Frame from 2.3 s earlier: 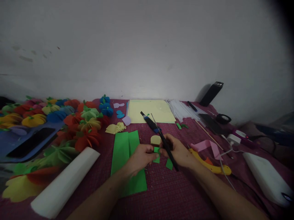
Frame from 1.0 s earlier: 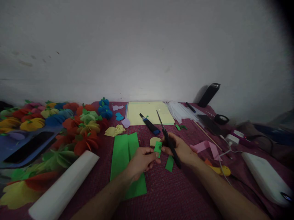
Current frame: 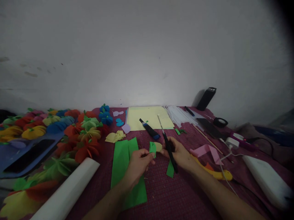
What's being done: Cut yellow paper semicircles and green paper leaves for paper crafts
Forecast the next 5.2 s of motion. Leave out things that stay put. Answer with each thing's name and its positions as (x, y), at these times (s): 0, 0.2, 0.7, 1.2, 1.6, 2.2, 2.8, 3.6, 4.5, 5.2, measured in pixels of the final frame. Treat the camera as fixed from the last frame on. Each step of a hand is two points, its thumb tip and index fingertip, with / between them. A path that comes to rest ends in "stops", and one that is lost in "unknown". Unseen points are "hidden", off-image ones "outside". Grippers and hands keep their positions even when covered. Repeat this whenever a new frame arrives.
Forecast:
black-handled scissors: (168, 145) (168, 150) (165, 161) (171, 146) (172, 147) (172, 147) (170, 151) (168, 157) (170, 151) (171, 147)
green paper strip: (153, 150) (156, 153) (151, 148) (160, 157) (164, 162) (163, 165) (159, 165) (158, 162) (156, 163) (159, 159)
left hand: (155, 152)/(152, 159) (159, 158)/(153, 165) (151, 147)/(148, 158) (163, 161)/(156, 169) (163, 159)/(161, 165) (164, 164)/(162, 169) (158, 156)/(159, 161) (156, 154)/(157, 158) (155, 152)/(155, 158) (161, 158)/(160, 160)
right hand: (162, 152)/(164, 146) (160, 155)/(164, 148) (162, 166)/(161, 159) (163, 154)/(166, 147) (162, 154)/(166, 145) (163, 153)/(166, 144) (162, 161)/(164, 152) (165, 165)/(162, 157) (163, 158)/(163, 151) (163, 155)/(165, 147)

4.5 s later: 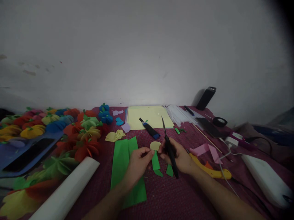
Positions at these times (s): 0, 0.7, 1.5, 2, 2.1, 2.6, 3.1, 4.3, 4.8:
left hand: (155, 151)/(155, 157) (160, 157)/(159, 159) (157, 152)/(158, 155) (159, 154)/(158, 159) (158, 153)/(158, 157) (159, 154)/(159, 161) (157, 151)/(158, 155) (157, 155)/(161, 153) (160, 156)/(159, 160)
right hand: (162, 157)/(162, 150) (163, 154)/(164, 146) (162, 153)/(165, 145) (160, 154)/(163, 147) (161, 153)/(163, 146) (160, 153)/(163, 145) (161, 151)/(164, 144) (161, 154)/(160, 146) (161, 155)/(163, 146)

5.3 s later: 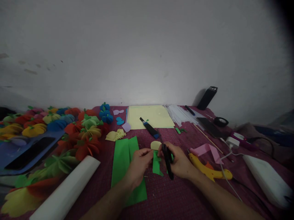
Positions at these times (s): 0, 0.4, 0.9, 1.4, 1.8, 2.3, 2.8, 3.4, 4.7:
black-handled scissors: (167, 158) (166, 155) (166, 156) (168, 154) (169, 151) (165, 157) (167, 156) (170, 146) (166, 148)
green paper strip: (156, 163) (156, 162) (157, 164) (159, 163) (159, 152) (153, 165) (154, 162) (158, 161) (145, 147)
left hand: (157, 150)/(159, 157) (156, 149)/(156, 156) (157, 148)/(156, 157) (157, 153)/(159, 151) (157, 152)/(158, 156) (156, 151)/(158, 157) unknown
right hand: (163, 160)/(160, 155) (162, 160)/(160, 154) (163, 161)/(160, 155) (164, 160)/(160, 151) (160, 158)/(163, 148) (160, 159)/(159, 154) (160, 160)/(159, 152) (161, 150)/(164, 145) (169, 160)/(165, 145)

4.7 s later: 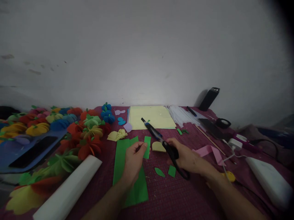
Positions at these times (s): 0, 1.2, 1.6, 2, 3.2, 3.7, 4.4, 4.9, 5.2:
black-handled scissors: (168, 149) (176, 185) stops
green paper strip: (147, 147) (160, 162) (162, 164) (163, 165) (160, 157) (162, 160) (161, 157) (160, 152) (161, 152)
left hand: (147, 143)/(149, 147) (161, 155)/(162, 161) (163, 158)/(166, 163) (164, 159)/(166, 165) (161, 154)/(164, 157) (162, 156)/(162, 162) (159, 153)/(160, 159) (162, 154)/(163, 161) (162, 155)/(164, 161)
right hand: (170, 161)/(167, 146) (166, 154)/(161, 153) (164, 158)/(163, 158) (165, 154)/(167, 157) (163, 154)/(164, 155) (163, 159)/(164, 159) (165, 160)/(159, 158) (164, 154)/(164, 155) (163, 154)/(166, 152)

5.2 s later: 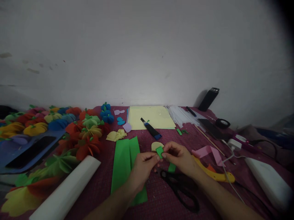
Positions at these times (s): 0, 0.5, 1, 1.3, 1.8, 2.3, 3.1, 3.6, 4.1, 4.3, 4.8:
green paper strip: (160, 152) (160, 154) (162, 159) (162, 158) (162, 158) (162, 159) (162, 156) (165, 154) (162, 156) (162, 157) (162, 160)
left hand: (161, 156)/(164, 162) (158, 152)/(160, 154) (159, 155)/(162, 159) (164, 159)/(164, 165) (164, 162)/(162, 169) (161, 157)/(161, 161) (162, 159)/(160, 165) (162, 159)/(162, 161) (162, 159)/(161, 167) (162, 160)/(160, 167) (160, 157)/(161, 161)

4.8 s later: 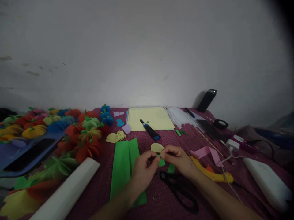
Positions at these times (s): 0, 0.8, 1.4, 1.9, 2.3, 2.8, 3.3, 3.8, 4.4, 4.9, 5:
green paper strip: (161, 161) (162, 162) (158, 152) (157, 156) (157, 154) (156, 156) (157, 156) (157, 151) (161, 156) stops
left hand: (159, 158)/(160, 162) (159, 157)/(160, 165) (157, 155)/(157, 161) (156, 153)/(156, 159) (151, 149)/(154, 158) (153, 149)/(154, 159) (153, 150)/(153, 160) (157, 155)/(157, 155) (157, 158)/(158, 157) stops
right hand: (161, 155)/(162, 158) (161, 155)/(162, 159) (159, 157)/(161, 162) (158, 161)/(161, 166) (159, 159)/(163, 164) (160, 160)/(162, 165) (160, 160)/(162, 165) (160, 156)/(160, 158) (164, 150)/(164, 157) (165, 146)/(164, 154) (165, 146)/(164, 154)

